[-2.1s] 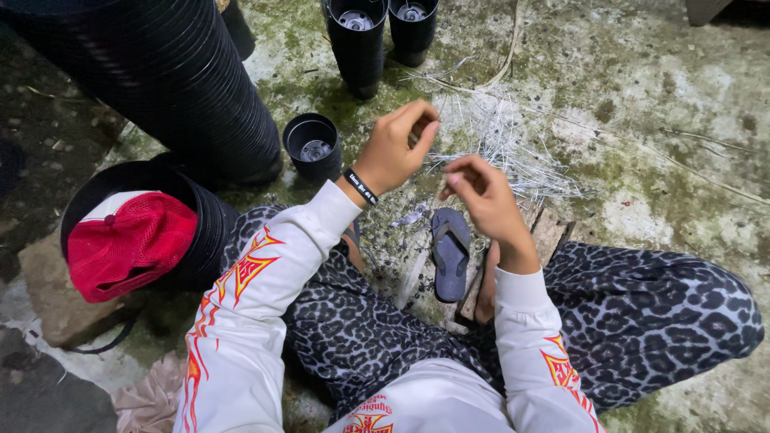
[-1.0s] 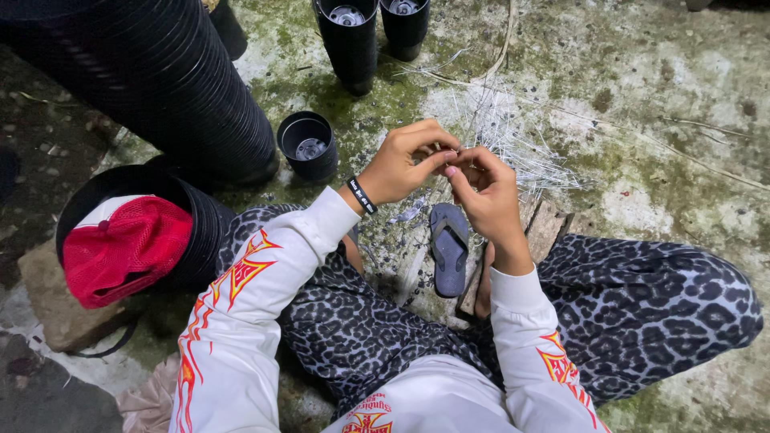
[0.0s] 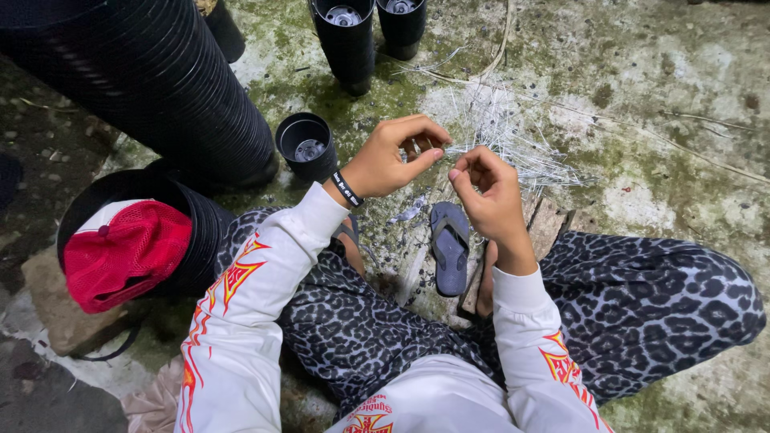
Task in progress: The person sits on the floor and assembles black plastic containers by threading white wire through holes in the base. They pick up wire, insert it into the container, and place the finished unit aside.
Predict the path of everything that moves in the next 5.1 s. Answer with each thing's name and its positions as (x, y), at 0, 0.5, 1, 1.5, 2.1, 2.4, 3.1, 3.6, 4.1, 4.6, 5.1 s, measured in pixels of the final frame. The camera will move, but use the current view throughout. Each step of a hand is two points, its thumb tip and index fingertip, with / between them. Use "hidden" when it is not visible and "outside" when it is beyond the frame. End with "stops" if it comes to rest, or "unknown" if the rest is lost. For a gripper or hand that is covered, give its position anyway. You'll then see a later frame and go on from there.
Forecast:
three-strand white wire hanger: (446, 158) (444, 162) (447, 169) (448, 173) (452, 165) (452, 155) (453, 155) (450, 153) (444, 149) (433, 134) (377, 94)
left hand: (439, 154)/(446, 141) (439, 164)/(449, 143) (438, 159)/(444, 153) (431, 154)/(438, 151) (446, 162)/(451, 140) (441, 150)/(452, 139) (444, 153)/(448, 144) (445, 150)/(448, 137) (441, 135)/(442, 134) (424, 113)/(427, 112) (344, 45)/(349, 51)
right hand: (453, 174)/(458, 174) (447, 176)/(454, 177) (448, 186)/(457, 187) (456, 192)/(465, 193) (448, 178)/(454, 181) (459, 172)/(460, 170) (450, 173)/(454, 176) (451, 172)/(456, 175) (448, 168)/(456, 175) (447, 168)/(450, 165) (434, 208)/(431, 214)

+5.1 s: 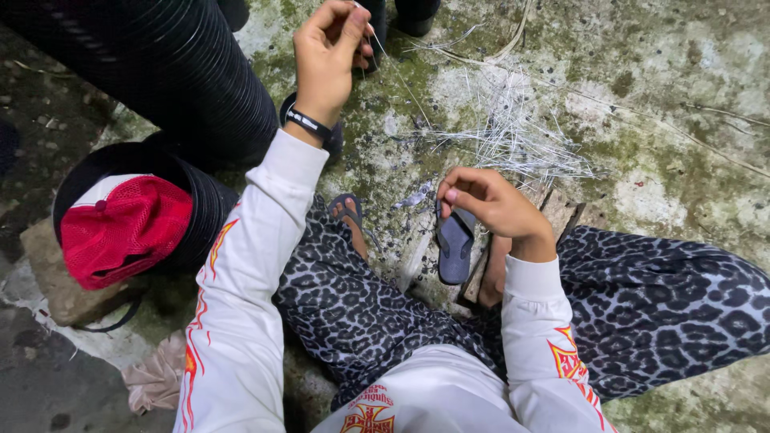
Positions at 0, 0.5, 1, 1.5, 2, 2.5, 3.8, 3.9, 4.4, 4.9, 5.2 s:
black plastic pot: (330, 135) (330, 135) (330, 135) (330, 135) (330, 135) (330, 135) (330, 135) (330, 135) (330, 135) (300, 132) (298, 124)
three-strand white wire hanger: (392, 70) (380, 56) (376, 56) (372, 59) (430, 81) (472, 138) (562, 178) (559, 169) (535, 153) (538, 153) (541, 150)
left hand: (360, 14)/(365, 21) (333, 7)/(335, 14) (334, 8)/(335, 17) (333, 10)/(334, 18) (403, 64)/(407, 54) (470, 146)/(469, 134) (410, 138)/(394, 134) (402, 135)/(389, 130) (329, 135)/(329, 136) (325, 139)/(329, 146) (326, 131)/(329, 134)
right hand: (447, 194)/(443, 200) (473, 166)/(471, 185) (473, 160)/(479, 183) (465, 152)/(482, 166) (459, 159)/(464, 150) (477, 142)/(475, 146) (600, 130)/(589, 145) (596, 130)/(586, 144) (553, 131)/(550, 145) (543, 134)/(540, 145) (545, 135)/(542, 146)

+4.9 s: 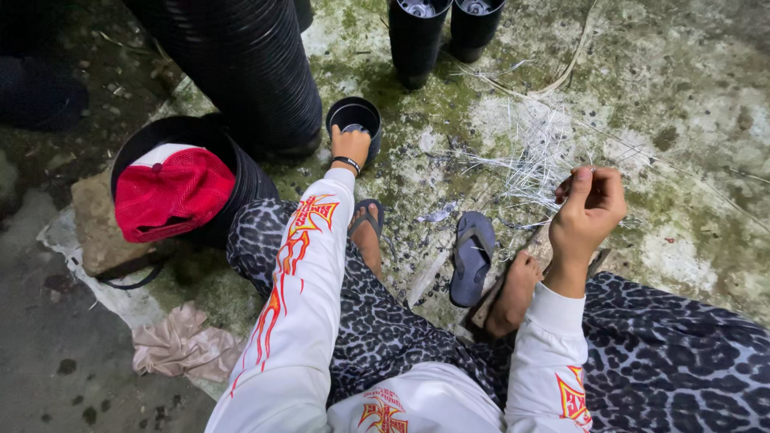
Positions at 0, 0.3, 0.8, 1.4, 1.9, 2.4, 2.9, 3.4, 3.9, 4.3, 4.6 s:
black plastic pot: (354, 124) (359, 117) (507, 93) (498, 214) (453, 205) (455, 199) (451, 202) (444, 203) (450, 208) (487, 210) (498, 211)
three-strand white wire hanger: (575, 184) (578, 182) (681, 185) (741, 246) (658, 120) (624, 135) (537, 157) (461, 159) (437, 108) (445, 97) (450, 94)
left hand: (361, 137)/(363, 144) (364, 129)/(365, 133) (402, 91)/(414, 85) (419, 212)/(440, 205) (396, 223)/(407, 211) (395, 185)/(409, 173) (394, 174)/(405, 171) (384, 163)/(397, 161) (402, 153)/(410, 152) (411, 153)/(417, 152) (410, 152)/(416, 151)
right hand: (584, 166)/(579, 177) (586, 167)/(580, 178) (747, 194)/(730, 196) outside outside outside (643, 193)/(633, 120) (530, 214)/(523, 209) (530, 208)/(533, 198) (522, 223)/(526, 202) (515, 212)/(524, 191)

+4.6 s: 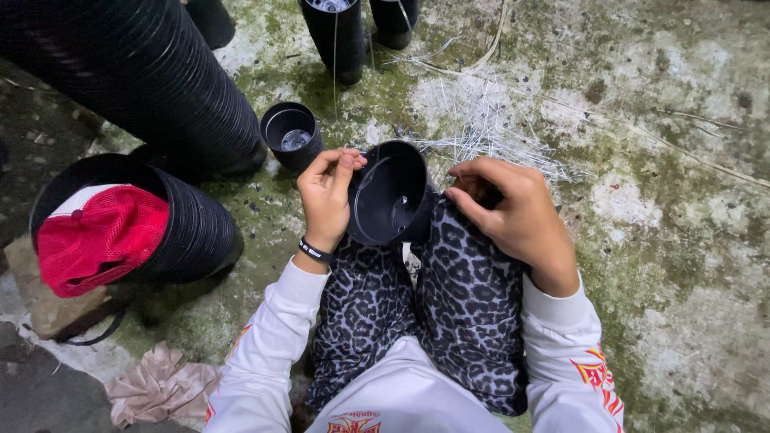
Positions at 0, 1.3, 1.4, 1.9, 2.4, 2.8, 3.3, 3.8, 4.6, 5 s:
black plastic pot: (390, 192) (390, 194) (391, 193) (387, 199) (384, 200) (383, 198) (387, 197) (370, 199) (380, 198) (388, 191)
three-strand white wire hanger: (371, 94) (368, 92) (373, 91) (388, 118) (402, 123) (405, 123) (419, 131) (399, 133) (344, 106) (344, 87)
left hand: (348, 156)/(355, 154) (348, 161)/(355, 162) (349, 164)/(356, 163) (348, 172)/(353, 172) (353, 174)/(359, 176) (353, 172)/(360, 172) (354, 174)/(359, 170) (341, 180)/(344, 175) (288, 161)/(293, 154) (313, 164)/(317, 159)
right hand: (451, 194)/(455, 174) (438, 192)/(439, 176) (445, 191)/(437, 173) (431, 186)/(434, 163) (412, 195)/(423, 164) (411, 181)/(425, 171) (420, 172)/(436, 148) (387, 202)/(428, 170) (395, 174)/(411, 165) (337, 244)/(348, 215)

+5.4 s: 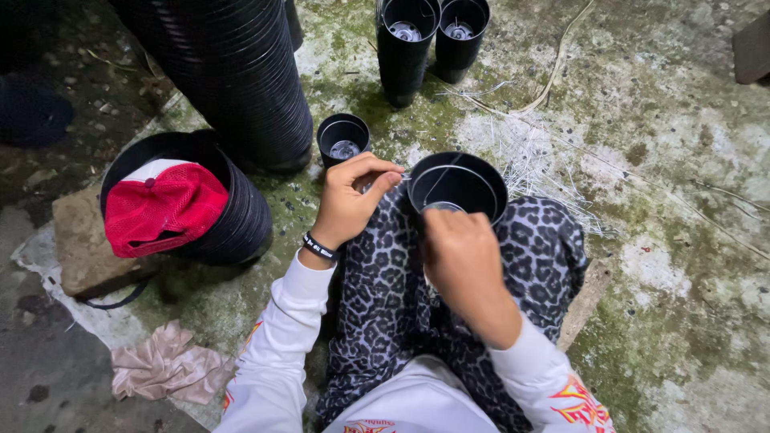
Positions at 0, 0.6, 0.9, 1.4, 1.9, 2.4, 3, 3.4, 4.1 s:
black plastic pot: (457, 195) (471, 209) (473, 210) (483, 207) (477, 213) (468, 223) (461, 212) (458, 205) (463, 199)
three-strand white wire hanger: (433, 114) (479, 117) (482, 116) (491, 112) (466, 105) (458, 105) (452, 102) (464, 119) (479, 132)
left hand: (399, 176)/(402, 170) (446, 210)/(451, 194) (451, 209)/(455, 193) (452, 210)/(456, 194) (450, 227)/(445, 205) (438, 245)/(435, 238) (446, 232)/(437, 228) (455, 232)/(449, 229) (461, 239)/(451, 232)
right hand: (433, 238)/(431, 222) (503, 232)/(506, 219) (506, 233)/(510, 221) (505, 237)/(508, 226) (496, 255)/(496, 241) (488, 269)/(485, 258) (488, 248)/(488, 233) (472, 228)/(468, 216) (471, 236)/(472, 229)

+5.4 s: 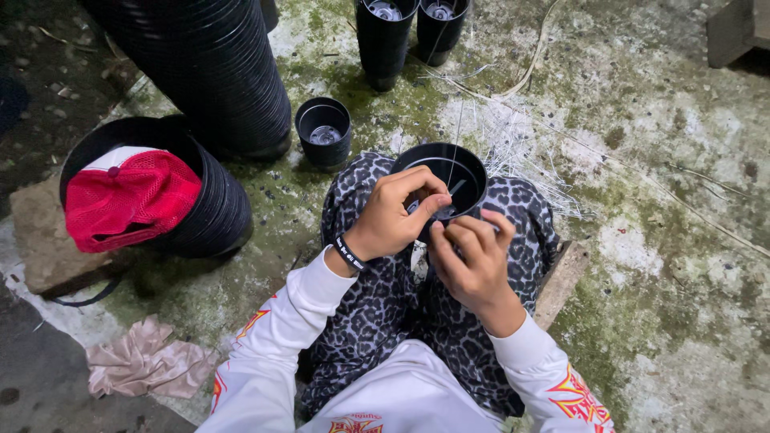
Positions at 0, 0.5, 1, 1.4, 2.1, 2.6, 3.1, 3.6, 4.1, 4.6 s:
black plastic pot: (442, 188) (444, 187) (441, 206) (512, 133) (423, 99) (422, 129) (416, 133) (421, 138) (439, 146) (428, 158)
three-strand white wire hanger: (460, 120) (453, 127) (511, 118) (606, 75) (504, 50) (527, 111) (549, 109) (556, 147) (537, 145) (489, 118)
left hand: (446, 198)/(440, 196) (444, 203)/(441, 192) (420, 238)/(410, 218) (488, 180)/(476, 155) (433, 125)/(415, 115) (431, 174)/(425, 169) (436, 173)/(431, 177) (449, 188)/(452, 178) (443, 176)/(433, 165) (446, 166)/(434, 163)
right hand: (434, 238)/(433, 227) (445, 235)/(444, 211) (450, 249)/(458, 240) (528, 183)/(542, 182) (459, 111)/(458, 104) (455, 161)/(457, 165) (454, 164)/(447, 176) (447, 172)/(443, 179) (474, 162)/(469, 164) (455, 161)/(453, 153)

